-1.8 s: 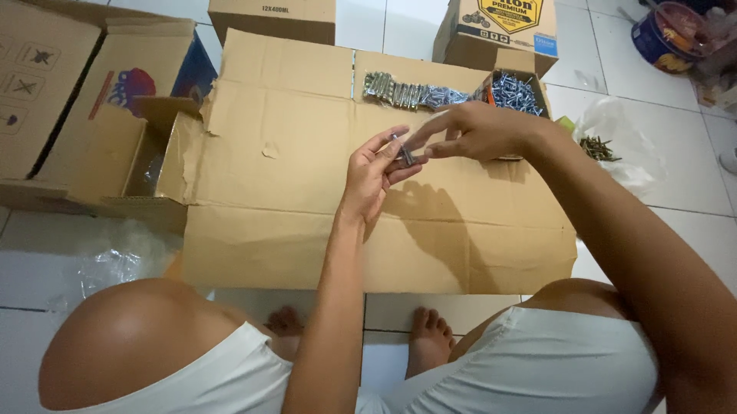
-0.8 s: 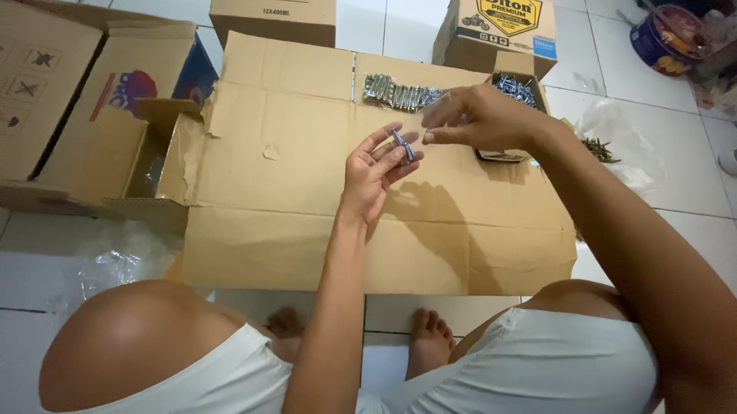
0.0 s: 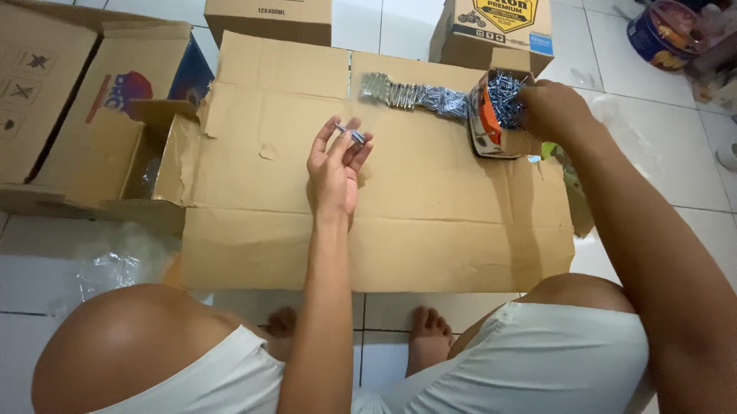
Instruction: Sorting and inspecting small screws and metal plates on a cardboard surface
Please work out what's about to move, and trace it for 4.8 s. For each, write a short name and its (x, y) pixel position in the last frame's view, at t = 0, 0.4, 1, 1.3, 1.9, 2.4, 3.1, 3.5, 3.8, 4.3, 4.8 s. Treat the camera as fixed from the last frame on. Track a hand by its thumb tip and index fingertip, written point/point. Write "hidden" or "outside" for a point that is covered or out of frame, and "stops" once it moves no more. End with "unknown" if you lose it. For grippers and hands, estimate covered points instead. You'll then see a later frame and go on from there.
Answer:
small clear plastic bag of screws: (355, 131) (364, 134) (387, 142) (394, 143) (410, 158) stops
left hand: (344, 135)/(335, 120) (357, 138)/(343, 119) (383, 143)/(375, 123) (388, 144)/(383, 125) (404, 153)/(397, 141) (411, 152)/(401, 140) (409, 153)/(402, 135) (408, 149)/(403, 143) (410, 148)/(405, 148) (407, 149)/(405, 147) (399, 143)/(404, 147)
right hand: (521, 116)/(520, 107) (521, 112)/(526, 110) (467, 96)/(460, 89) (442, 102)/(437, 101) (437, 131)/(434, 129) (437, 154)/(426, 157) (435, 155)/(425, 156) (439, 147)/(418, 145) (441, 141)/(418, 144) (435, 151)/(420, 150) (438, 149)/(415, 141)

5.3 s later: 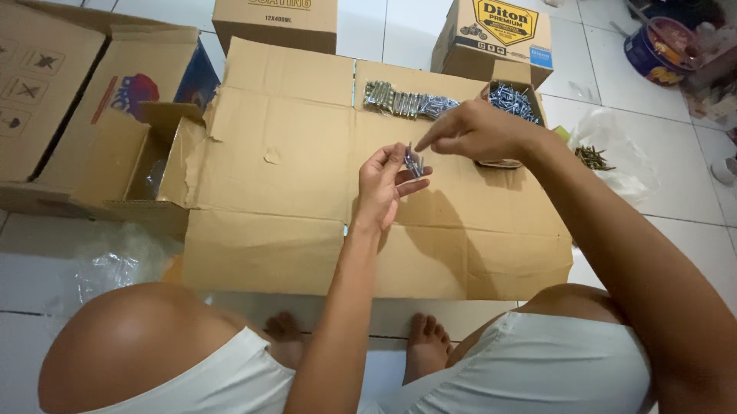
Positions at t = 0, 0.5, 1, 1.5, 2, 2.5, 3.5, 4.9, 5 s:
small clear plastic bag of screws: (413, 162) (421, 164) (425, 164) (424, 162) (427, 168) (431, 169) (406, 151) (398, 151) (394, 149)
left hand: (398, 145)/(405, 152) (412, 160)/(407, 145) (412, 158)/(408, 142) (408, 153)/(408, 144) (412, 160)/(410, 157) (413, 165)/(415, 161) (395, 155)/(398, 138) (385, 147)/(386, 130) (381, 148)/(382, 129)
right hand: (441, 149)/(420, 146) (448, 145)/(419, 147) (450, 141)/(418, 144) (452, 135)/(423, 139) (449, 139)/(427, 147) (448, 141)/(429, 148) (425, 124)/(431, 120) (432, 128)/(424, 114) (441, 107)/(434, 91)

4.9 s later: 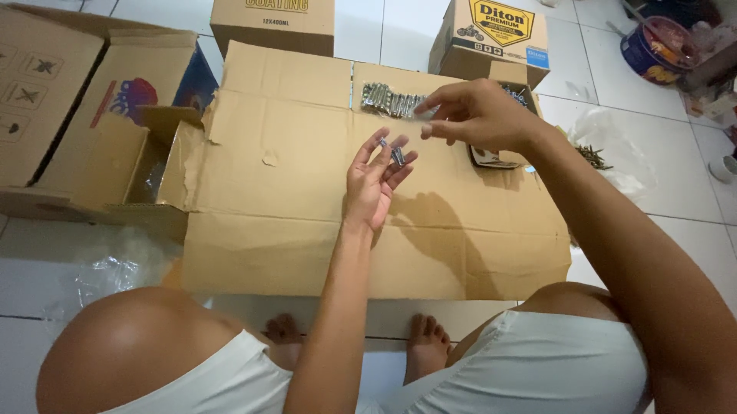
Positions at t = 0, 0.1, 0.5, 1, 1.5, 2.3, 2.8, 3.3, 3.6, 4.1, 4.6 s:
small clear plastic bag of screws: (396, 151) (391, 149) (338, 135) (344, 136) (358, 137) (385, 158) (404, 212) (422, 202) (419, 192) stops
left hand: (383, 147)/(383, 130) (378, 148)/(380, 130) (325, 136)/(321, 121) (331, 137)/(328, 121) (346, 136)/(342, 121) (386, 170)/(372, 140) (405, 227)/(394, 195) (425, 218)/(413, 185) (422, 207)/(408, 176) (411, 195)/(403, 169) (413, 194)/(423, 181)
right hand: (429, 128)/(422, 113) (438, 107)/(431, 91) (509, 122)/(508, 112) (514, 133)/(512, 123) (518, 135)/(514, 130) (514, 73)/(508, 72) (477, 149)/(475, 134) (492, 164)/(485, 152) (491, 162)/(481, 153) (448, 175)/(439, 174) (438, 189)/(428, 182)

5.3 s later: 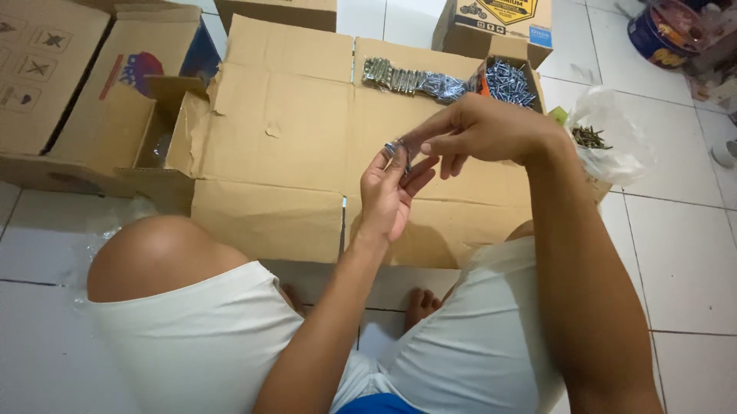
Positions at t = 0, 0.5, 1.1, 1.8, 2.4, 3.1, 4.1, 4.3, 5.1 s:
small clear plastic bag of screws: (401, 151) (401, 150) (410, 153) (414, 153) (402, 144) (399, 155) (393, 138) (399, 146) (402, 148)
left hand: (400, 149)/(404, 145) (400, 148)/(408, 145) (400, 155)/(414, 140) (402, 154)/(420, 142) (392, 145)/(396, 134) (396, 147)/(397, 135) (402, 152)/(406, 132) (398, 151)/(404, 127) (389, 142)/(400, 127)
right hand: (429, 150)/(410, 149) (426, 138)/(402, 136) (426, 133)/(416, 137) (425, 140)/(414, 150) (431, 127)/(427, 127) (420, 144)/(422, 144) (431, 123)/(443, 125) (435, 135)/(445, 134) (441, 114)/(439, 104)

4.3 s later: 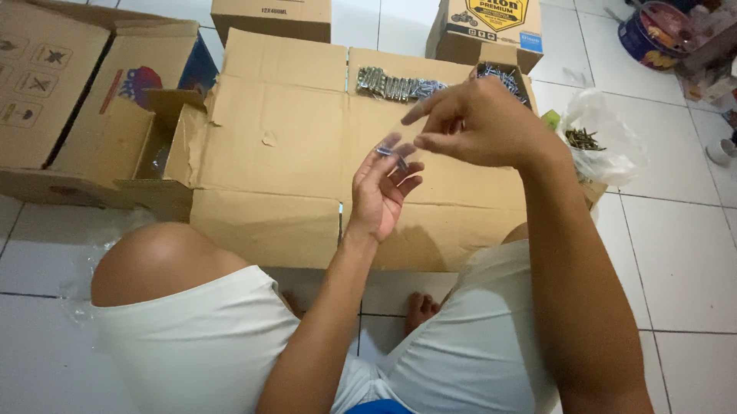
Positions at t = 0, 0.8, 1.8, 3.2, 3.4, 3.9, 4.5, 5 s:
small clear plastic bag of screws: (393, 154) (395, 156) (328, 133) (369, 143) stops
small silver screw: hidden hidden hidden (411, 112) (409, 110) (416, 96) (412, 94) (408, 108)
left hand: (391, 158)/(397, 135) (382, 151)/(393, 136) (318, 133)/(320, 114) (368, 156)/(369, 121) (371, 159)/(370, 123) stops
right hand: (426, 143)/(436, 142) (431, 122)/(429, 112) (508, 110)/(508, 105) (422, 114)/(417, 108) (416, 116)/(414, 107) (425, 106)/(426, 96) (424, 102)/(419, 92) (414, 119)/(414, 114)

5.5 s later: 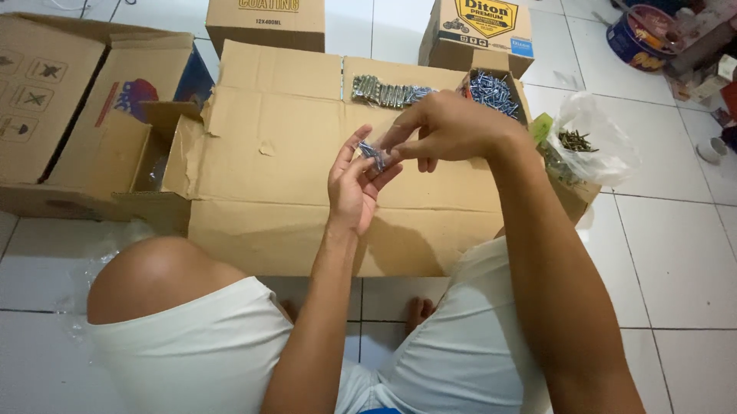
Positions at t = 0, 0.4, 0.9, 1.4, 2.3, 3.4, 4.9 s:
small clear plastic bag of screws: (374, 153) (374, 150) (376, 150) (387, 162) (380, 160) (309, 126) (374, 144)
left hand: (370, 160)/(365, 129) (371, 159)/(366, 127) (373, 161)/(369, 127) (390, 162)/(388, 134) (386, 175)/(392, 155) (307, 133)/(294, 111) (373, 163)/(364, 118)
right hand: (396, 160)/(381, 153) (402, 153)/(385, 149) (407, 143)/(397, 142) (403, 145)/(403, 143) (411, 151)/(429, 154) (484, 72)/(481, 56) (445, 80)/(446, 72)

